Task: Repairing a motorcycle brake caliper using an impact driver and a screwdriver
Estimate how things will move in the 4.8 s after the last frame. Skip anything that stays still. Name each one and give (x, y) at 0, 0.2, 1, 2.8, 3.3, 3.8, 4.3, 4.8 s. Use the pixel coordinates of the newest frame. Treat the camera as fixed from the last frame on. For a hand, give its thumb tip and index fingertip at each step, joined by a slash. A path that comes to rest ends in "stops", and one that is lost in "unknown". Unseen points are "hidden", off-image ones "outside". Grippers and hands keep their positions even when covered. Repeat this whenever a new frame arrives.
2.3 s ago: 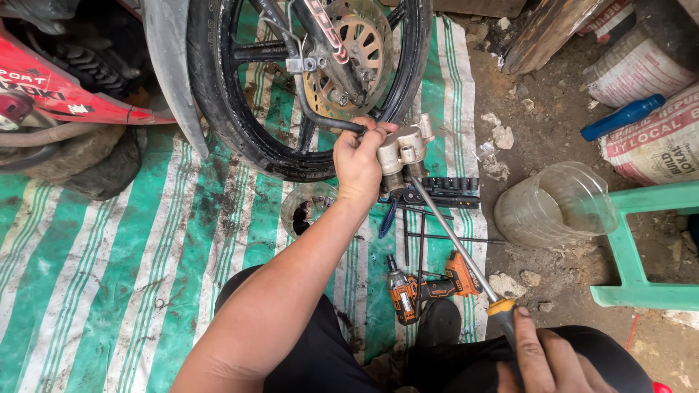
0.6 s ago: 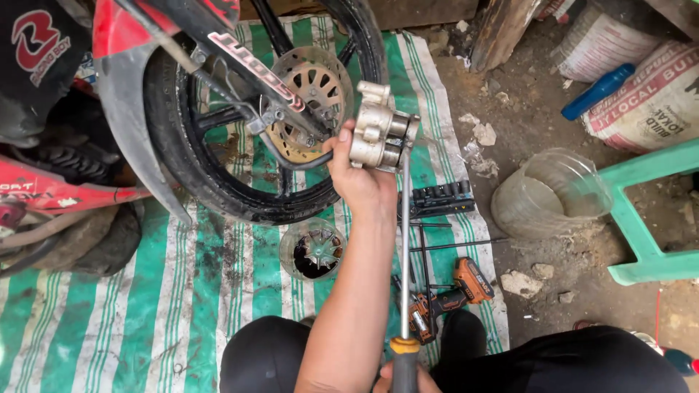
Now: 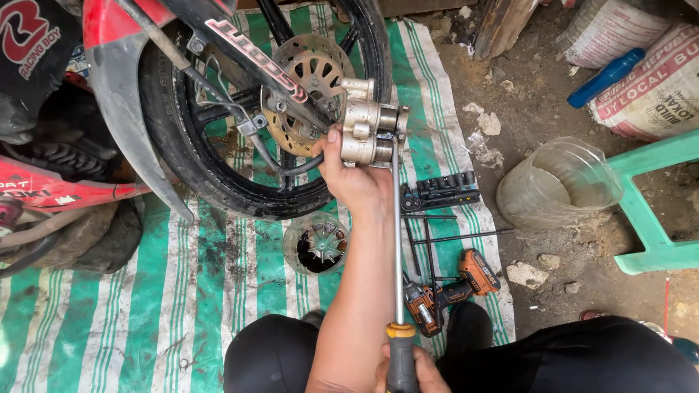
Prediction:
silver brake caliper: (366, 126) (362, 127) (368, 128) (379, 131) (376, 128) (383, 129) (391, 129) (390, 128)
long screwdriver with yellow and black handle: (398, 273) (399, 274) (418, 274) (465, 266) (442, 269) (416, 273) (431, 271) (440, 271)
left hand: (331, 138)/(322, 146) (329, 141)/(319, 147) (331, 148)/(334, 100) (348, 154)/(357, 101) (350, 152)/(344, 110) (360, 152)/(357, 106) (364, 153)/(365, 103) (364, 155)/(366, 105)
right hand: (402, 370)/(384, 347) (407, 370)/(382, 346) (430, 360)/(404, 355) (494, 389)/(481, 370) unknown

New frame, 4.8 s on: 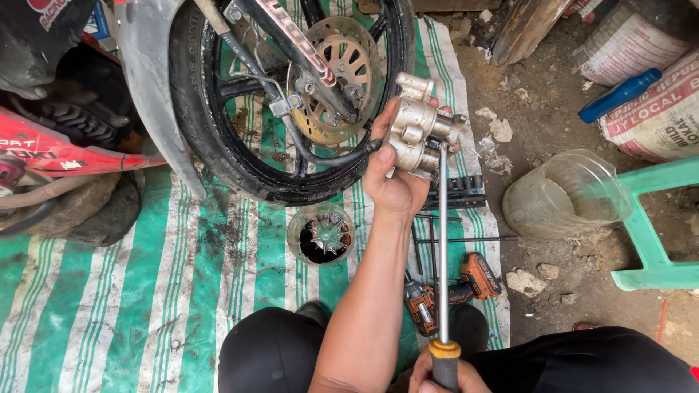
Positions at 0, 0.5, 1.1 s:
long screwdriver with yellow and black handle: (443, 275) (426, 273) (428, 272)
right hand: (421, 385)/(423, 380) (401, 377)/(400, 362) (394, 377)/(400, 374)

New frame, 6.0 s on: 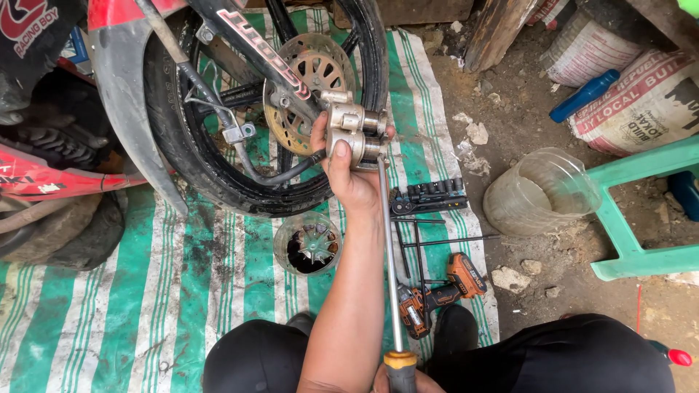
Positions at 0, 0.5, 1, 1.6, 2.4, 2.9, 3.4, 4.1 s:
long screwdriver with yellow and black handle: hidden hidden (413, 282) (429, 278) (406, 280) (405, 281) (405, 282) (388, 277)
left hand: (341, 141)/(323, 115) (330, 147)/(310, 110) (336, 155)/(321, 110) (338, 157)/(323, 111) (340, 149)/(312, 120) (341, 147)/(311, 119) (344, 153)/(317, 118) (339, 154)/(316, 118)

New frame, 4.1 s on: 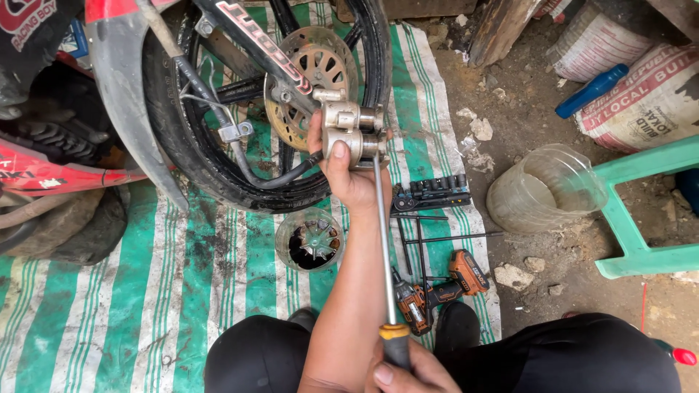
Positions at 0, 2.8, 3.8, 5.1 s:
long screwdriver with yellow and black handle: (388, 273) (405, 273) (385, 269) (382, 266)
left hand: (340, 148)/(318, 112) (345, 155)/(325, 108) (344, 157)/(327, 115) (349, 162)/(330, 117)
right hand: (385, 372)/(375, 360) (400, 381)/(399, 368) (368, 373)/(362, 367) (360, 351)/(360, 339)

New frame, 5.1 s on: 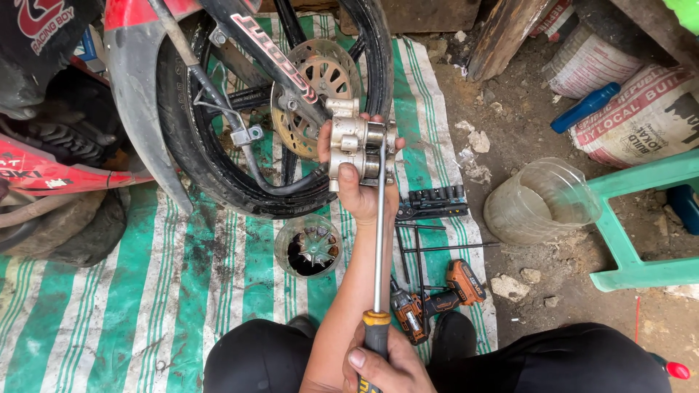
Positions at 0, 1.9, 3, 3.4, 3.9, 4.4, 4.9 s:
silver brake caliper: (356, 143) (361, 150) (321, 238) (327, 233) (331, 224) (335, 217) (343, 219)
long screwdriver with yellow and black handle: (379, 273) (408, 257) (434, 270) (438, 265) (449, 254) (442, 254) (442, 259)
left hand: (348, 170)/(330, 126) (326, 142)/(358, 132) (304, 216)/(327, 214) (311, 205)/(336, 208) (312, 201)/(337, 198) (328, 211)/(334, 187) (332, 202)/(339, 191)
right hand: (357, 358)/(357, 346) (447, 384)/(439, 365) (496, 293)/(487, 286) (498, 293)/(491, 280) (504, 276)/(502, 250) (498, 279)/(504, 256) (495, 287)/(507, 266)

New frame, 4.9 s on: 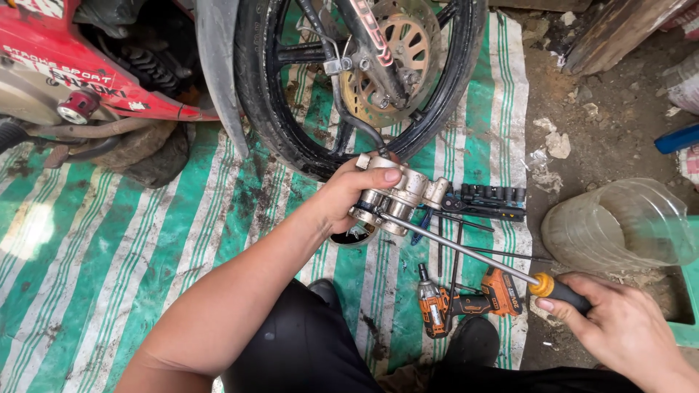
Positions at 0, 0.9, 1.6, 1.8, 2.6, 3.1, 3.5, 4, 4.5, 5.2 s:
silver brake caliper: (398, 195) (433, 202) (446, 198) (445, 191) (442, 195) (426, 195) (431, 200) (430, 212) (407, 223) (386, 199)
long screwdriver with yellow and black handle: (491, 263) (510, 275) (523, 278) (526, 269) (521, 276) (510, 277) (512, 281) (516, 282) (518, 295) (471, 263)
left hand: (391, 176)/(400, 166) (424, 188)/(433, 176) (434, 186)/(447, 170) (445, 177)/(447, 155) (446, 214)/(431, 144) (428, 201)/(412, 141) (434, 210)/(415, 149) (434, 185)/(413, 177) (409, 159)/(411, 198) (381, 155)/(385, 167)
right hand: (546, 308)/(568, 290) (563, 326)/(594, 309) (573, 328)/(603, 310) (574, 315)/(608, 305) (557, 316)/(589, 315) (583, 339)/(594, 322) (593, 358)/(597, 322) (597, 347)/(590, 311) (586, 358)/(586, 322) (530, 315)/(531, 292)

